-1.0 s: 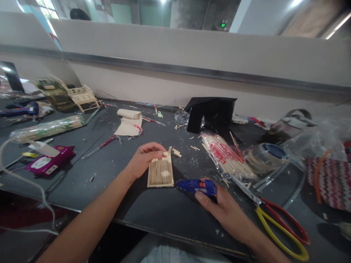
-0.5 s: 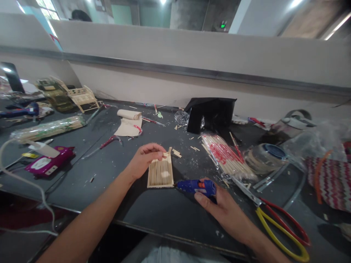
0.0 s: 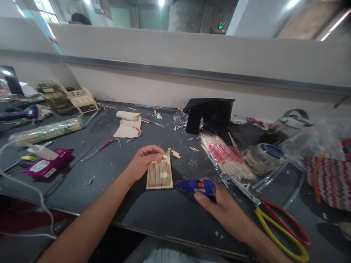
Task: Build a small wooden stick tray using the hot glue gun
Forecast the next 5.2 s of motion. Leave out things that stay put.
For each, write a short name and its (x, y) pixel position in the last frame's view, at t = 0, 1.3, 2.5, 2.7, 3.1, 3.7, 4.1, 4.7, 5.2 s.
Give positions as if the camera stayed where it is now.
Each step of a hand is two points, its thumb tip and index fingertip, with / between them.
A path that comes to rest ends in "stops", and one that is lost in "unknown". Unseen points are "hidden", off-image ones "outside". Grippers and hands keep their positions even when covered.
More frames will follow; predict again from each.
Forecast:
blue hot glue gun: (197, 188) (196, 187) (198, 188) (197, 188) (197, 188) (197, 187) (202, 185) (204, 173) (200, 172)
right hand: (196, 191)/(194, 191) (195, 192)/(195, 194) (198, 192)/(203, 202) (196, 192)/(201, 201) (197, 192)/(199, 196) (197, 192)/(195, 189) (200, 190)/(199, 182) (208, 181)/(207, 157) (204, 179)/(201, 158)

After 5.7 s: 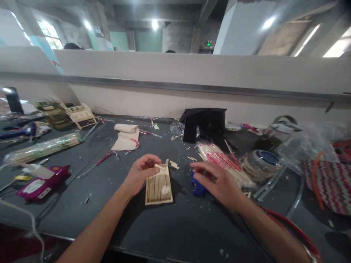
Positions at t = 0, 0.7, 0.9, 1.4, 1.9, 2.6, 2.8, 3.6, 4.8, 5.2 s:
wooden stick tray: (159, 186) (159, 186) (159, 186) (159, 186) (159, 183) (159, 183) (159, 183) (159, 183) (163, 179) (162, 179)
short wooden stick piece: (160, 167) (164, 170) (166, 172) (174, 189) (173, 197) (172, 198) (172, 197) (172, 197) (172, 196) (172, 194)
left hand: (160, 169)/(159, 163) (165, 175)/(165, 160) (166, 174)/(166, 162) (166, 182)/(168, 181) (164, 203)/(168, 203) (165, 202)/(167, 202) (164, 202)/(167, 203) (165, 202)/(167, 203) (167, 195)/(175, 188) (169, 198)/(175, 191)
right hand: (195, 173)/(190, 166) (166, 173)/(164, 166) (167, 175)/(164, 170) (176, 189)/(174, 188) (175, 196)/(174, 196) (175, 197)/(173, 198) (174, 197)/(173, 197) (174, 198)/(173, 198) (175, 202)/(176, 202) (173, 201)/(175, 201)

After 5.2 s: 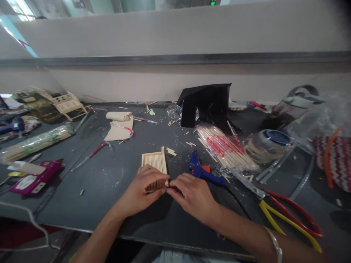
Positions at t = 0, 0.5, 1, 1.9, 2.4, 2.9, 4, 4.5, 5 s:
wooden stick tray: (155, 169) (155, 169) (154, 170) (156, 170) (154, 166) (155, 162) (156, 153) (170, 157) (179, 150)
short wooden stick piece: (167, 183) (166, 185) (166, 185) (162, 183) (158, 179) hidden hidden hidden (195, 173)
left hand: (163, 188)/(170, 180) (166, 188)/(170, 186) (166, 189)/(170, 184) (159, 191)/(161, 191) (153, 184)/(156, 186) (148, 179)/(151, 181) (154, 167)/(155, 167) (169, 170)/(170, 168) (161, 151)/(159, 140)
right hand: (168, 190)/(171, 190) (170, 188)/(172, 191) (170, 189)/(172, 190) (176, 192)/(179, 195) (177, 191)/(178, 194) (175, 183)/(174, 187) (170, 176)/(165, 165) (183, 156)/(172, 158) (192, 149)/(187, 155)

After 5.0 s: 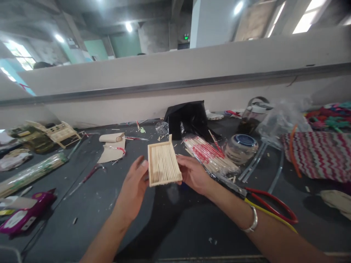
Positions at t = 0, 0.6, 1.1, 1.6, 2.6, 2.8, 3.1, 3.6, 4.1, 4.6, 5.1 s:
wooden stick tray: (164, 163) (150, 206) (150, 208) (148, 202) (148, 199) stops
short wooden stick piece: (179, 182) (161, 195) (147, 205) (166, 210) (167, 211) (167, 210) (168, 210) (168, 210) (166, 215) (167, 211) (167, 211)
left hand: (148, 166)/(147, 156) (142, 202)/(129, 185) (147, 206)/(152, 201) (161, 215)/(165, 214) (164, 213)/(166, 217) (164, 214)/(166, 217) (163, 214)/(166, 217) (162, 215)/(164, 217) (164, 220)/(165, 220) (167, 216)/(168, 220) (165, 217)/(169, 219)
right hand: (175, 161)/(172, 167) (165, 194)/(155, 197) (174, 201)/(166, 202) (170, 218)/(166, 211) (168, 215)/(167, 213) (169, 215)/(168, 214) (169, 214)/(168, 215) (171, 214)/(169, 214) (176, 214)/(170, 210) (171, 216)/(166, 212) (169, 215)/(164, 214)

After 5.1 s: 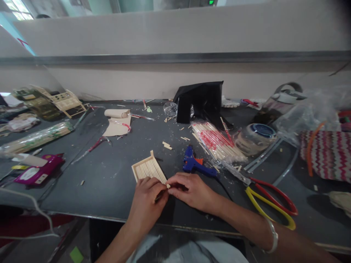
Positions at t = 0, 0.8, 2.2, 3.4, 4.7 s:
wooden stick tray: (150, 173) (150, 173) (151, 174) (151, 173) (151, 180)
short wooden stick piece: (168, 186) (168, 186) (169, 187) (170, 189) (157, 154)
left hand: (166, 191)/(169, 193) (166, 190)/(169, 194) (166, 190)/(168, 191) (168, 192)/(165, 192) (154, 157)/(158, 157)
right hand: (170, 190)/(166, 188) (170, 189)/(167, 190) (175, 188)/(172, 190) (174, 190)/(176, 191) (159, 155)/(155, 156)

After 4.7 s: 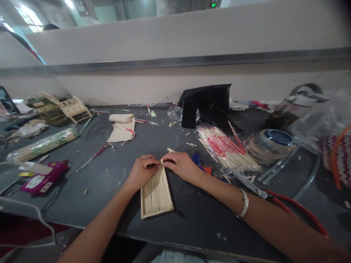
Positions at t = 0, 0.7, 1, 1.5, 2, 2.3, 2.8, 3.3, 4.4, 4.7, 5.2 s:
wooden stick tray: (156, 191) (156, 189) (154, 169) (167, 143) (178, 152) (184, 160) (173, 152) (160, 146) (162, 147) (173, 148) (166, 183)
short wooden stick piece: (162, 161) (158, 159) (140, 146) (145, 135) (177, 128) (172, 132) (154, 137) (142, 136) (143, 136) (154, 140) (144, 198)
left hand: (159, 165)/(163, 165) (158, 163)/(159, 163) (145, 150)/(143, 149) (151, 143)/(148, 137) (164, 162)/(162, 149) (159, 152)/(165, 150) (166, 153)/(167, 148) (156, 145)/(156, 145) (160, 150)/(165, 147) (166, 158)/(154, 134) (150, 208)/(154, 191)
right hand: (164, 163)/(160, 164) (167, 159)/(162, 158) (175, 152)/(170, 153) (184, 137)/(179, 141) (185, 135)/(179, 137) (181, 137)/(176, 141) (186, 133)/(181, 131) (178, 144)/(174, 145) (180, 146)/(175, 146) (187, 141)/(182, 143) (176, 161)/(171, 167)

